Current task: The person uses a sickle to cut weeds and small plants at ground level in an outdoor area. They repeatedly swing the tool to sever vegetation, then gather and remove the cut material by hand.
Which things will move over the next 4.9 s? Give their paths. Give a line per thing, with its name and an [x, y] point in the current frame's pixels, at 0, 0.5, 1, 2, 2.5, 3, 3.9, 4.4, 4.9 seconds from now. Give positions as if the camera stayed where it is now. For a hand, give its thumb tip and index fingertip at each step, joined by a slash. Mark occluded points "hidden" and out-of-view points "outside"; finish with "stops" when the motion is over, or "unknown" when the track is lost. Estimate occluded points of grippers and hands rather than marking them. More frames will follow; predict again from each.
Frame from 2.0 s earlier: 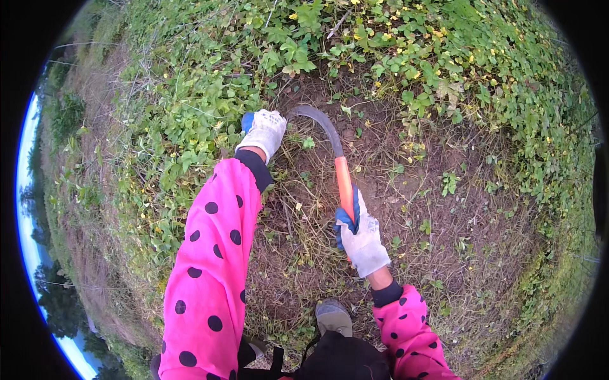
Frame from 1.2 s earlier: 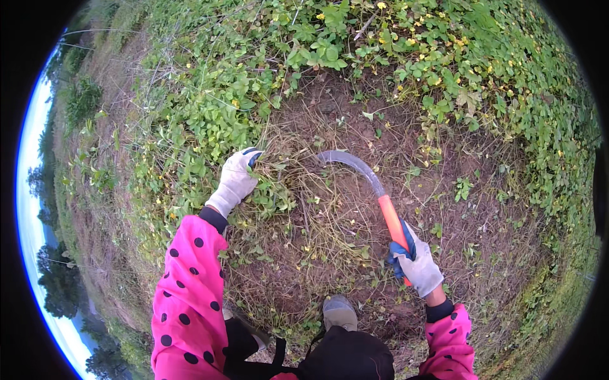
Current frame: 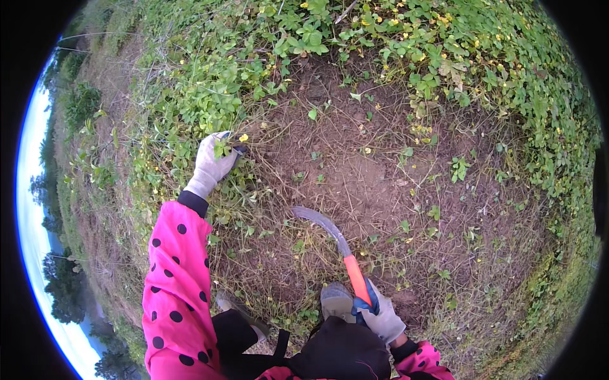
sickle with orange handle: [348, 256] [338, 236] [315, 207] [316, 182] [311, 183] [262, 111] [251, 216] [274, 217] [332, 246]
bunch of leafy green weeds: hidden hidden hidden [168, 119] [168, 119] [182, 120] [173, 212] [106, 183] [181, 171]
left hand: [240, 147]/[236, 139] [216, 157]/[210, 153] [178, 164]/[166, 169] [223, 144]/[217, 136] [193, 163]/[177, 141] [224, 132]/[218, 127] [198, 234]/[185, 222] [223, 158]/[204, 123] [240, 200]/[238, 195]
right hand: [357, 306]/[367, 278] [342, 286]/[354, 258] [320, 257]/[332, 229] [324, 237]/[337, 210] [320, 235]/[330, 207] [283, 150]/[287, 125] [291, 255]/[283, 223] [299, 265]/[299, 231] [342, 298]/[351, 268]

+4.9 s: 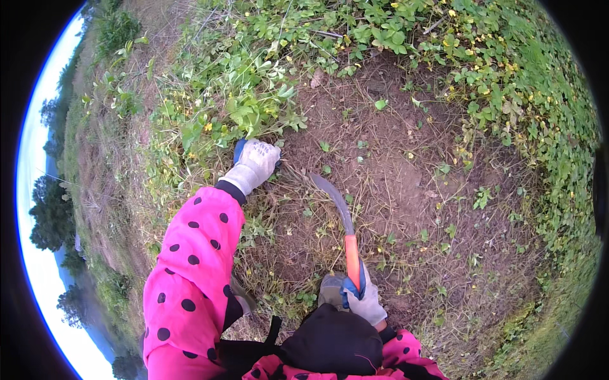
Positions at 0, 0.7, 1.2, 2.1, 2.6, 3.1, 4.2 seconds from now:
sickle with orange handle: [349, 235] [228, 184] [355, 193] [333, 163] [350, 213] [315, 138] [292, 117]
bunch of leafy green weeds: [243, 112] [168, 152] stops
left hand: [270, 165]/[269, 160] [101, 162]/[96, 156] [275, 170]/[271, 122] [276, 142]/[272, 121] [232, 140]/[229, 139] [263, 134]/[253, 92] [255, 108]/[256, 86]
right hand: [345, 289]/[361, 262] [245, 221]/[250, 196] [346, 248]/[363, 219] [333, 217]/[349, 192] [346, 265]/[358, 242] [312, 195]/[329, 170] [291, 166]/[308, 145]

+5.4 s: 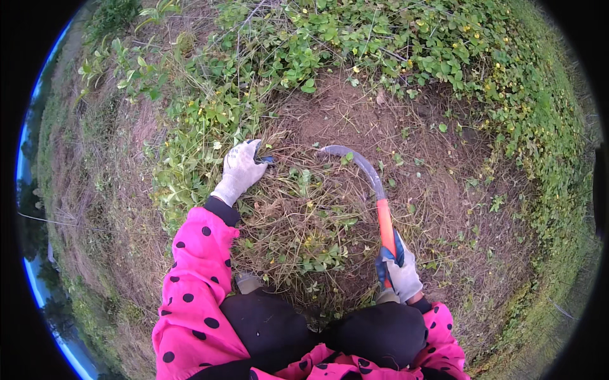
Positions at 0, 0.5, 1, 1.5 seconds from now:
sickle with orange handle: [382, 199] [355, 154] [357, 154] [359, 190]
left hand: [268, 160]/[258, 140] [267, 155]/[256, 136] [286, 142]/[283, 116] [268, 149]/[268, 138]
right hand: [384, 256]/[391, 229] [365, 206]/[372, 181] [366, 209]/[374, 187] [373, 240]/[380, 212]

